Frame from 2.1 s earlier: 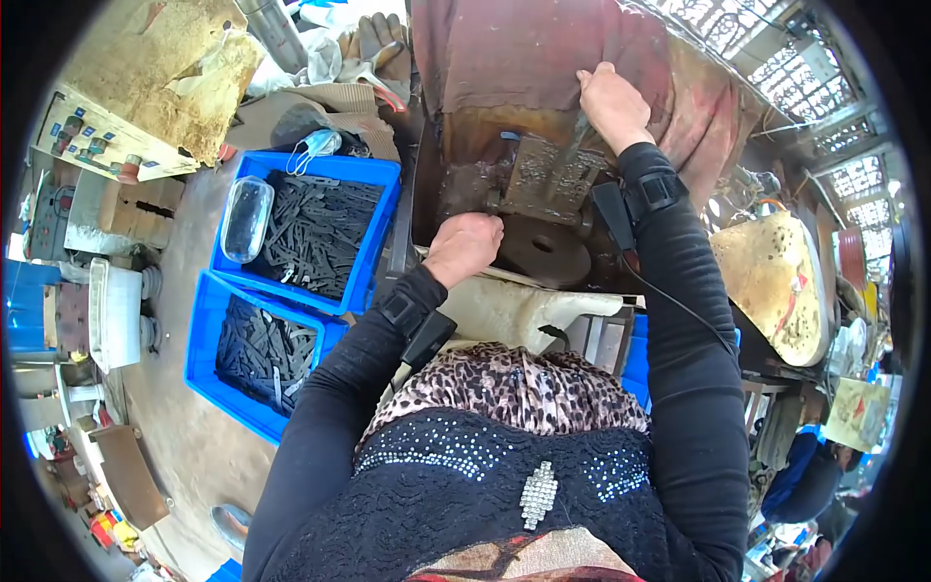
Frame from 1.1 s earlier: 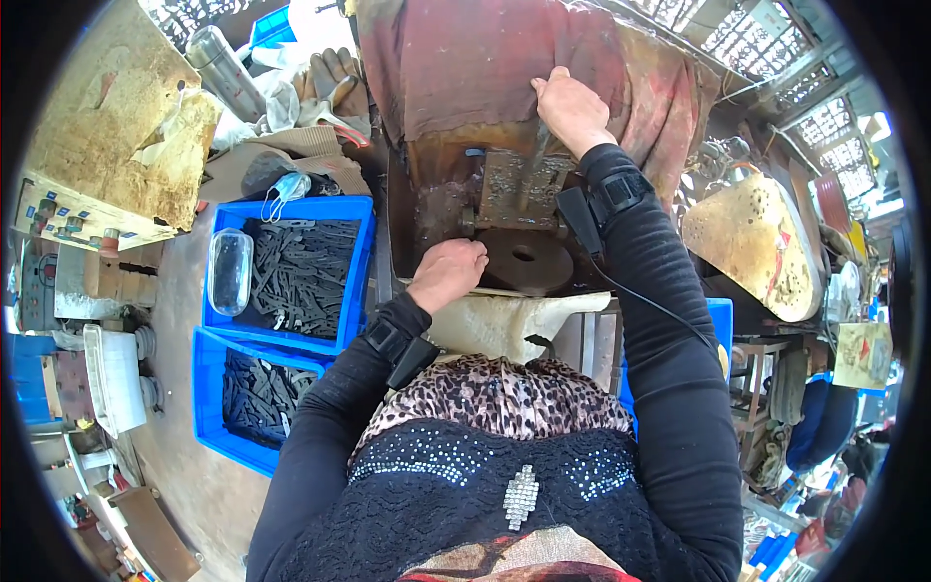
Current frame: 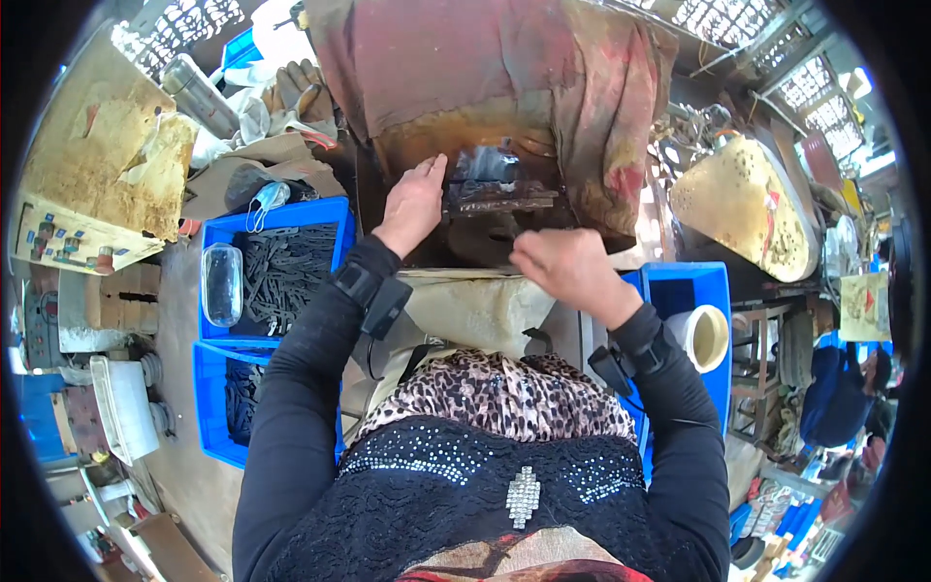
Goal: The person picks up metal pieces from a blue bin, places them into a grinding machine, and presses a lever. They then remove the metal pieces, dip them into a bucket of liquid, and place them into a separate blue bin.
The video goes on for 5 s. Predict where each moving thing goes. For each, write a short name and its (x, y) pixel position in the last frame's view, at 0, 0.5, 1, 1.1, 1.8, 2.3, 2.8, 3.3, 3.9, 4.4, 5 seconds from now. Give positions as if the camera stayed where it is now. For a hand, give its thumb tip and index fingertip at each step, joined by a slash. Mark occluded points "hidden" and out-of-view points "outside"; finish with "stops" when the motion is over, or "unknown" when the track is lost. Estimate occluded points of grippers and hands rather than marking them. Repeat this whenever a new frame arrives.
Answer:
hinged metal clamp plate with lever handle: (502, 205) (499, 234) (497, 237) (497, 237) (497, 237) (497, 237) (497, 237) (497, 237) (497, 237) (524, 241) (526, 240)
flat dark metal strip: hidden hidden (477, 194) (501, 207) (569, 205) (590, 204) (589, 211) (577, 224) (572, 219) (558, 316) (544, 352)
flat dark metal strip: hidden hidden hidden hidden hidden hidden hidden hidden (420, 168) (500, 206) (504, 202)
left hand: (438, 188)/(443, 161) (435, 217)/(439, 210) (444, 218)/(442, 221) (467, 218)/(463, 223) (299, 288)/(300, 286) (296, 279)/(286, 265) (293, 272)/(282, 283) (279, 273)/(274, 284) (395, 188)/(407, 165) (463, 208)/(489, 202) (455, 206)/(485, 202)
right hand: (522, 251)/(538, 249) (511, 327)/(517, 325) (523, 252)/(528, 238) (531, 226)/(533, 220) (562, 220)/(554, 220) (581, 221)/(574, 218) (580, 225)/(573, 222) (570, 230)/(559, 216) (557, 235)/(551, 230) (542, 320)/(535, 313) (536, 363)/(530, 338)

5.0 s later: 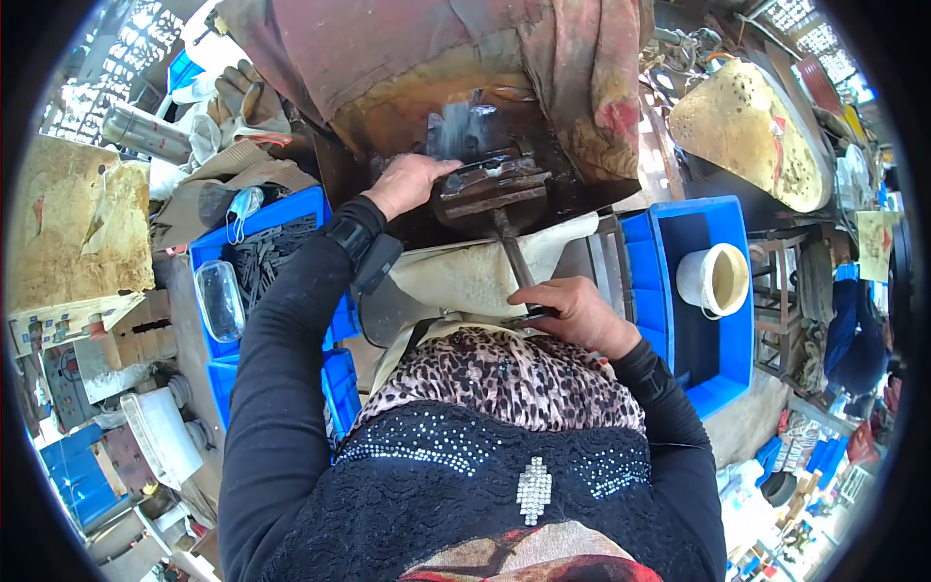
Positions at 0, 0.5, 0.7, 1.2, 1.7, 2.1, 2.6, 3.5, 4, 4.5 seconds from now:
hinged metal clamp plate with lever handle: (496, 199) (496, 200) (495, 197) (453, 154) (470, 118) (486, 117) stops
flat dark metal strip: (535, 313) (536, 315) (527, 317) (522, 99) outside outside (572, 135) (572, 145) (576, 148) (526, 140)
flat dark metal strip: hidden hidden hidden hidden hidden hidden hidden hidden (241, 345) (404, 156)
left hand: (428, 176)/(457, 166) (431, 180)/(461, 170) (428, 181)/(456, 168) (244, 253)/(241, 233) (267, 358)/(263, 350) (262, 355)/(259, 346) (257, 371)/(252, 364) (316, 388)/(311, 388) (250, 346)/(245, 341) (395, 206)/(409, 167)
right hand: (529, 324)/(518, 300) (537, 325)/(522, 303) (538, 324)/(522, 304) (499, 122)/(495, 105) outside outside (566, 146)/(570, 141) (565, 161)/(566, 168) (576, 163)/(563, 157) (525, 168)/(523, 160)

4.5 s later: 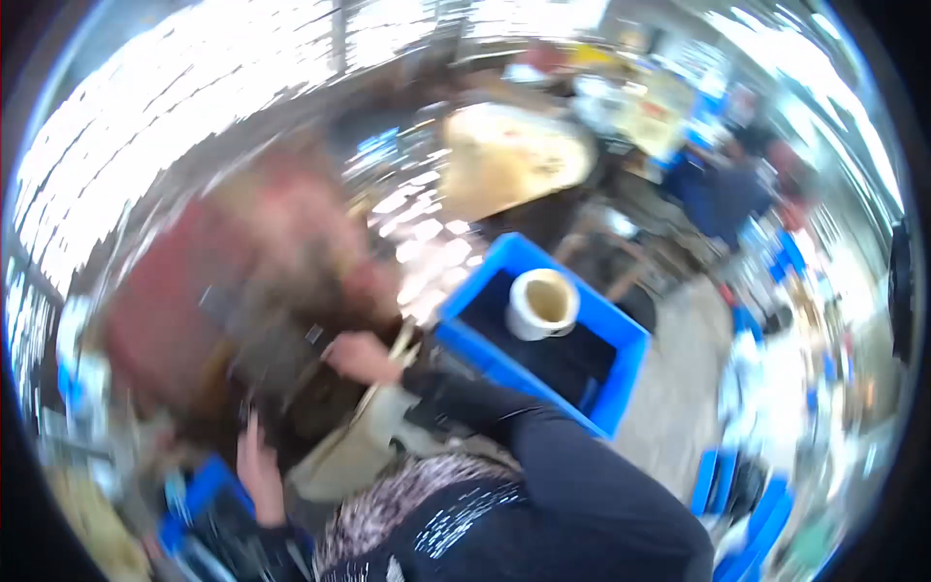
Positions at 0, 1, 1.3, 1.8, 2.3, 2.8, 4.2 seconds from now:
left hand: (265, 451)/(255, 419) (268, 442)/(275, 430) (269, 440)/(274, 431) stops

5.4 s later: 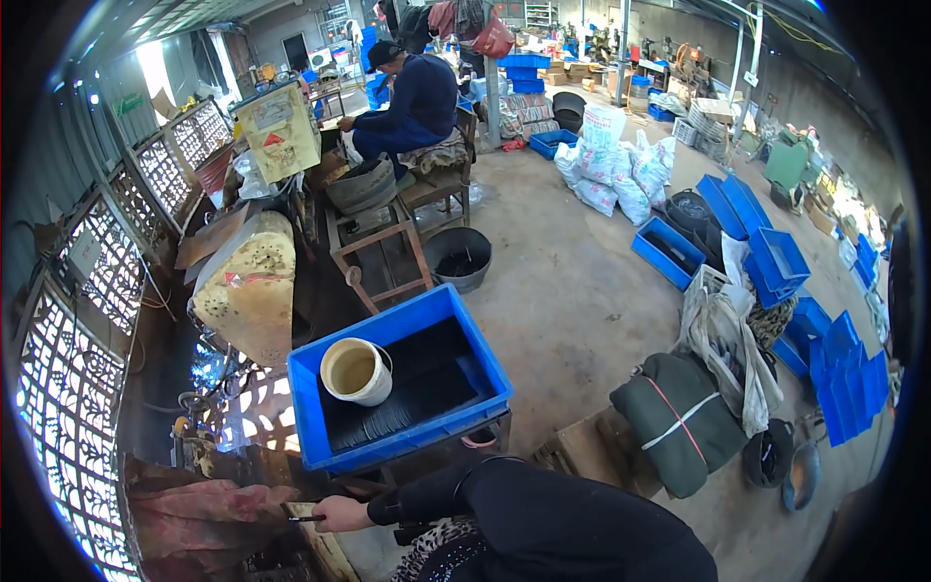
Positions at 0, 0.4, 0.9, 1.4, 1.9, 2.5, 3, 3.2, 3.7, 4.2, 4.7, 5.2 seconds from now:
flat dark metal strip: (307, 518) (315, 519) (320, 525) (313, 543) (302, 554) outside outside outside outside outside outside outside
right hand: (319, 530)/(325, 524) (325, 527)/(331, 523) (332, 528)/(336, 526) (330, 543)/(330, 541) (315, 560)/(320, 554) outside/(221, 580) outside outside outside outside outside outside

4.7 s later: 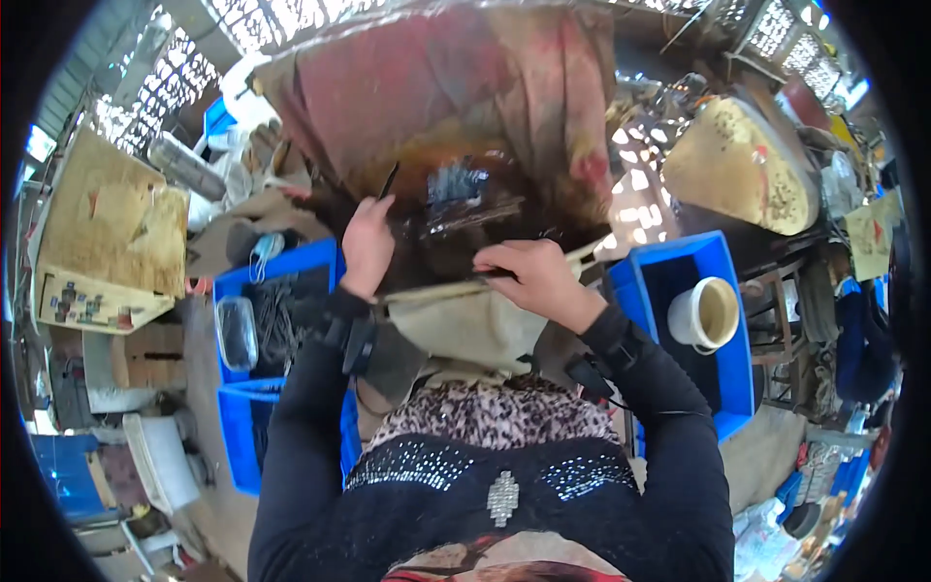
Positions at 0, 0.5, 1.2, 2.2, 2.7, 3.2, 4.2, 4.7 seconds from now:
hinged metal clamp plate with lever handle: (474, 221) (482, 254) (483, 259) (481, 255) (481, 253) (479, 254) (468, 192) (483, 181)
flat dark metal strip: (495, 274) (495, 353) (524, 234) (508, 344) (499, 347) (496, 355) (459, 96) (465, 67)
flat dark metal strip: (387, 185) (388, 231) hidden (452, 226) (455, 224) (457, 228) hidden hidden
left hand: (380, 225)/(390, 203) (412, 247)/(416, 247) (459, 238)/(452, 240) (428, 235)/(442, 224) (424, 233)/(445, 223) (425, 240)/(444, 229) (399, 268)/(400, 252) (407, 271)/(407, 255)
right hand: (485, 276)/(483, 262) (507, 354)/(499, 343) (511, 226)/(505, 221) (500, 365)/(491, 339) (499, 361)/(494, 341) (506, 356)/(498, 339) (445, 112)/(454, 96) (450, 88)/(461, 76)

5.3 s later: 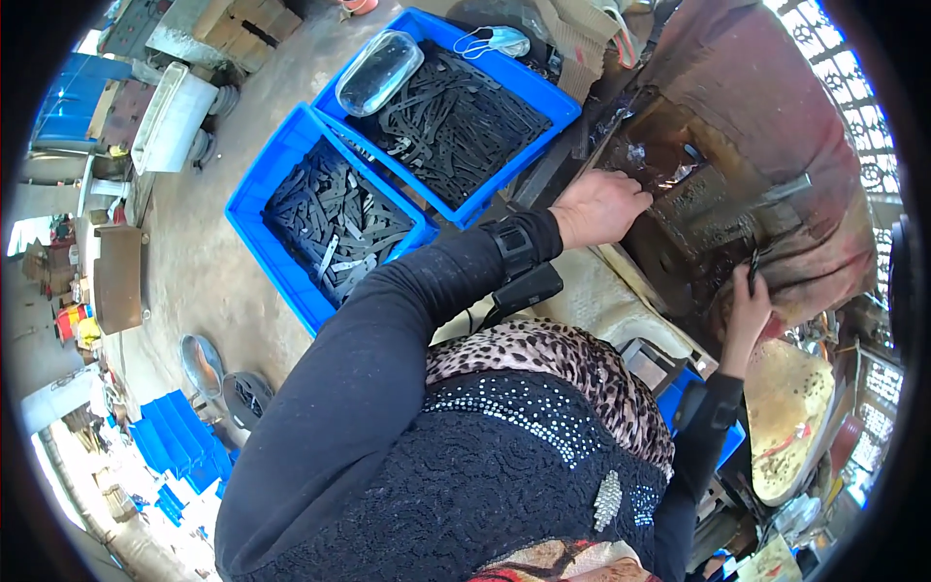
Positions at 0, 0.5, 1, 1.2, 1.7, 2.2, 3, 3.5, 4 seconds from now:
flat dark metal strip: (752, 272) (708, 297) (702, 301) (702, 290) (684, 284) (687, 264) (687, 255) (694, 255) hidden
left hand: (629, 214)/(638, 206) (571, 187)/(595, 179) (348, 196)/(343, 187) (368, 198)/(358, 178) (390, 225)/(398, 202) (370, 212)/(380, 200) (453, 186)/(452, 175) (638, 172)/(647, 167) (613, 182)/(618, 179)
right hand: (742, 267)/(744, 269) (704, 289)/(709, 287) (698, 292)/(703, 290) (694, 284)/(698, 283) (691, 296)/(692, 298) (681, 280)/(683, 281) (679, 275)/(679, 275) (684, 270)/(688, 271) (766, 227)/(762, 227)

